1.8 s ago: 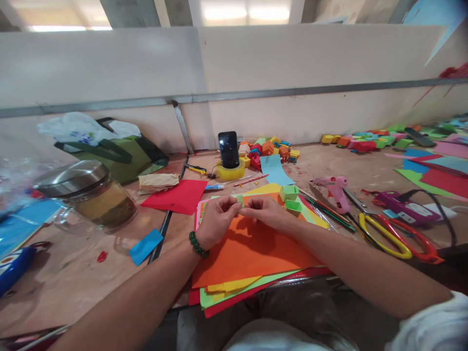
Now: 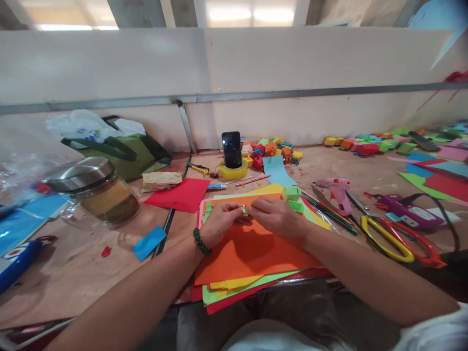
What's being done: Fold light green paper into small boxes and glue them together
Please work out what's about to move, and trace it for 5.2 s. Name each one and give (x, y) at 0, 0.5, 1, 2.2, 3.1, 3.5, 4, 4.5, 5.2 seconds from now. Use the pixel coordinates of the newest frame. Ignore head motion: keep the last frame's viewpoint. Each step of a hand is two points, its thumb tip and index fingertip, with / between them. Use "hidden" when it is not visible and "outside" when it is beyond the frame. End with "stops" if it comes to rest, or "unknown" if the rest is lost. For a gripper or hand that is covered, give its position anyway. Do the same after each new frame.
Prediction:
left hand: (256, 209)/(249, 216) (249, 207)/(251, 210) (248, 207)/(252, 200) (250, 204)/(247, 219) (248, 204)/(245, 216) (247, 203)/(245, 216) (247, 206)/(247, 217) (249, 206)/(247, 220) (252, 205)/(248, 217)
right hand: (252, 214)/(251, 220) (252, 207)/(246, 209) (247, 204)/(251, 209) (246, 208)/(256, 211) (247, 207)/(251, 219) (248, 204)/(253, 212) (251, 204)/(244, 204) (252, 204)/(249, 208) (253, 212)/(247, 216)

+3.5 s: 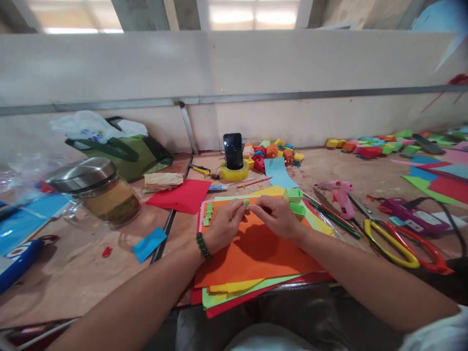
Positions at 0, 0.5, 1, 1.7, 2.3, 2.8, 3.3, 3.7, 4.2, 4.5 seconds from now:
right hand: (249, 206)/(254, 214) (253, 206)/(245, 206) (253, 206)/(250, 210) (254, 214)/(248, 218) (245, 207)/(254, 213) (248, 207)/(251, 210) (247, 209)/(250, 211) (250, 201)/(256, 206) (245, 207)/(252, 207) (252, 204)/(257, 211)

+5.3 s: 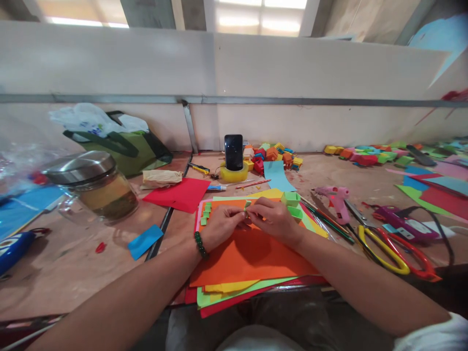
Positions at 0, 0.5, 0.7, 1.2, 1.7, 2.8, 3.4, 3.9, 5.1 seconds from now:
left hand: (255, 214)/(252, 221) (254, 210)/(250, 217) (255, 210)/(252, 217) (254, 206)/(252, 215) (250, 206)/(250, 218) (251, 209)/(253, 212) (248, 206)/(245, 201) (246, 208)/(246, 194) (252, 213)/(251, 209)
right hand: (249, 212)/(247, 217) (249, 216)/(245, 215) (250, 215)/(243, 212) (245, 208)/(247, 207) (246, 208)/(244, 205) (249, 202)/(250, 206) (247, 207)/(248, 207) (247, 209)/(246, 207) (251, 204)/(250, 209)

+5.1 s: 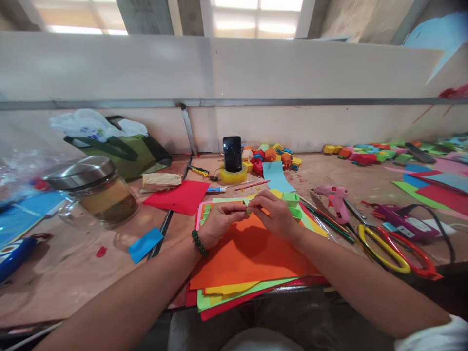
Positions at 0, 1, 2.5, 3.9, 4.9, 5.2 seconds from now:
small light green folded paper piece: hidden hidden (250, 203) (247, 211) stops
left hand: (251, 215)/(250, 210) (248, 212)/(249, 216) (235, 197)/(231, 199) (248, 208)/(246, 212) (248, 207)/(242, 211) (251, 210)/(243, 213)

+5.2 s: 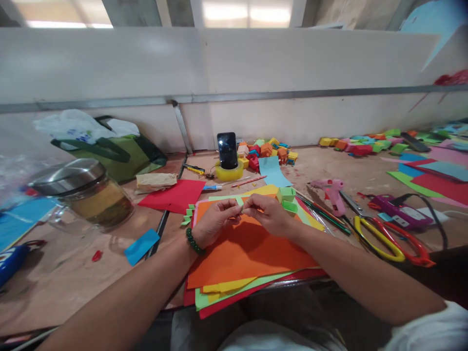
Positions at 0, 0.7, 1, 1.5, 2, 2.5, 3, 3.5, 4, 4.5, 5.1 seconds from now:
left hand: (247, 208)/(239, 211) (246, 206)/(238, 212) (246, 207)/(240, 215) (248, 213)/(246, 219) (243, 211)/(244, 221) (243, 211)/(243, 224) (241, 215)/(239, 224) (242, 213)/(238, 224) (234, 218)/(235, 219) (248, 213)/(245, 220) (243, 213)/(245, 218)
right hand: (244, 209)/(246, 214) (243, 209)/(250, 208) (247, 201)/(247, 200) (244, 206)/(243, 204) (243, 208)/(242, 212) (241, 206)/(243, 212) (243, 211)/(241, 216) (245, 215)/(238, 220) (242, 216)/(238, 215) (245, 209)/(239, 207) (244, 209)/(240, 210)

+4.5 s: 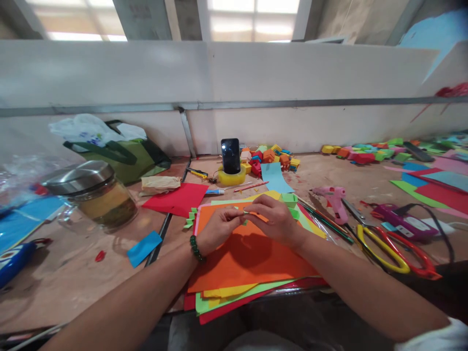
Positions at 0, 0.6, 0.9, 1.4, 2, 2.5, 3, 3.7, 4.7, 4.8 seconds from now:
right hand: (247, 214)/(242, 212) (246, 214)/(242, 215) (246, 215)/(243, 219) (246, 211)/(242, 214) (247, 211)/(245, 217) (246, 211)/(243, 214) (246, 210)/(245, 212) (242, 216)/(246, 216) (246, 215)/(247, 220) (247, 214)/(248, 220)

